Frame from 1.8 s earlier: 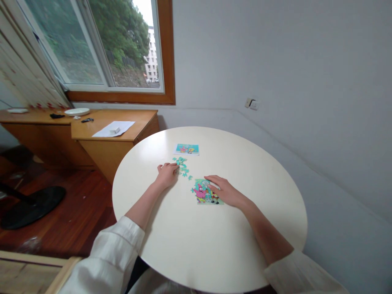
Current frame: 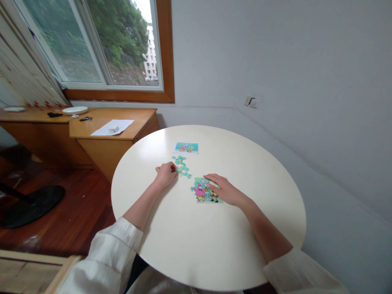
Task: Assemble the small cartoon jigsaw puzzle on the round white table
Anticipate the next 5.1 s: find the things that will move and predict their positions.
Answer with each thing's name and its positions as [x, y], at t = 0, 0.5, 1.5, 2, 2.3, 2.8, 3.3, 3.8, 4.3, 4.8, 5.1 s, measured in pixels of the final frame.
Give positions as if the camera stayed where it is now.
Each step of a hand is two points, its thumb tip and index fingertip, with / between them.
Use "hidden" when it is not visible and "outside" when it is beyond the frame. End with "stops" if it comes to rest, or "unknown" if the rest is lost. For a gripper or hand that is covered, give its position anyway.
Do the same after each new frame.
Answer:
teal jigsaw piece: [174, 169] [184, 170] [203, 179] [203, 179] [203, 180] [205, 180] [213, 176] [221, 183] [223, 187] stops
left hand: [176, 172]/[176, 171] [186, 171]/[184, 171] [197, 181]/[199, 182] [199, 181]/[200, 183] [199, 181]/[199, 183] [200, 182]/[200, 185] [201, 185]/[201, 186] [204, 191]/[204, 184] stops
right hand: [208, 184]/[202, 178] [210, 178]/[204, 174] [207, 178]/[207, 183] [207, 179]/[206, 183] [207, 179]/[206, 183] [207, 177]/[206, 181] [214, 173]/[214, 178] [220, 179]/[222, 186] [223, 183]/[226, 189] [222, 185]/[222, 190] [220, 186]/[221, 189]

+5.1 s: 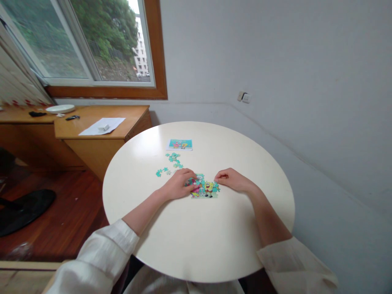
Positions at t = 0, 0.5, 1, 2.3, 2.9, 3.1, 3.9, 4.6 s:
left hand: [198, 186]/[199, 181] [199, 195]/[200, 184] [198, 195]/[200, 185] [198, 196]/[200, 185] [179, 166]/[180, 169] [171, 163]/[173, 165] [185, 175]/[185, 171] [184, 176]/[185, 173]
right hand: [215, 181]/[215, 184] [215, 181]/[216, 184] [214, 182]/[216, 184] [214, 184]/[218, 180] [212, 176]/[213, 176] [212, 176]/[212, 176] stops

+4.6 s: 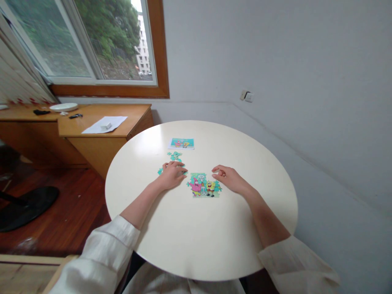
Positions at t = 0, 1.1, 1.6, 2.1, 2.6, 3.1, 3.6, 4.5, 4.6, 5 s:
left hand: [185, 175]/[187, 172] [180, 168]/[185, 170] [183, 175]/[186, 170] [184, 176]/[187, 173] [185, 177]/[186, 172] [182, 170]/[183, 172] [183, 172]/[183, 174] [167, 162]/[173, 161] [169, 163]/[174, 159] [176, 166]/[179, 162]
right hand: [213, 175]/[212, 173] [213, 176]/[212, 172] [213, 176]/[211, 173] [212, 177]/[211, 173] [213, 177]/[211, 173] [213, 176]/[211, 173] [206, 180]/[203, 178] stops

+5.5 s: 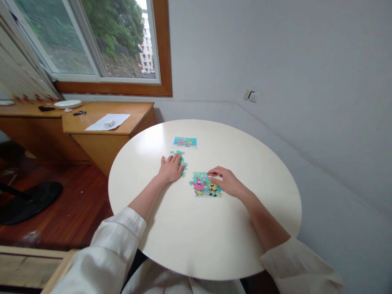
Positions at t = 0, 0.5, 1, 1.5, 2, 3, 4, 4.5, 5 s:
teal jigsaw piece: hidden [176, 161] [171, 162] [171, 162] [173, 162] [170, 158] [187, 164] [189, 166] [191, 173]
left hand: [183, 164]/[182, 156] [173, 162]/[178, 160] [173, 164]/[175, 161] [176, 164]/[175, 161] [173, 165]/[176, 162] [169, 158]/[173, 155] [188, 164]/[183, 165] [191, 166]/[185, 168] [192, 172]/[194, 170]
right hand: [210, 178]/[207, 176] [211, 177]/[208, 175] [210, 177]/[208, 175] [211, 177]/[208, 175] [211, 177]/[208, 176] [211, 177]/[208, 175] [214, 170]/[211, 171] stops

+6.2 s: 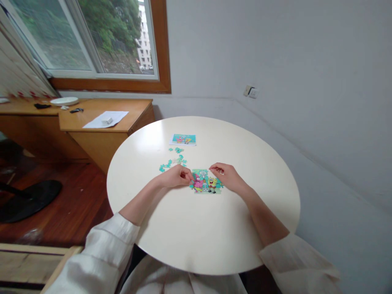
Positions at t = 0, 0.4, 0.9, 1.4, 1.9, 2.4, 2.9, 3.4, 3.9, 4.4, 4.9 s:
left hand: [192, 184]/[191, 185] [192, 185]/[190, 185] [190, 185]/[190, 186] [190, 183]/[190, 185] [190, 184]/[192, 186] [190, 184]/[194, 186] [192, 184]/[191, 186] [191, 178]/[191, 181] [182, 163]/[182, 161] [160, 152]/[157, 153] [160, 150]/[156, 153]

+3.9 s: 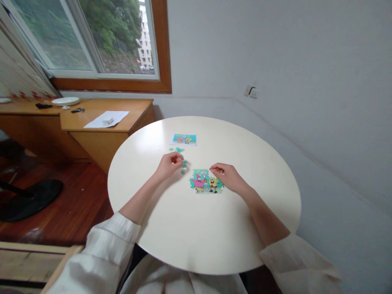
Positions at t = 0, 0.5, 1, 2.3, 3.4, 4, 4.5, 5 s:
left hand: [182, 163]/[183, 161] [161, 152]/[157, 152] [161, 150]/[156, 153] [173, 152]/[160, 156] [172, 143]/[167, 158] [175, 171]/[176, 166] [171, 171]/[173, 169] [174, 169]/[175, 169]

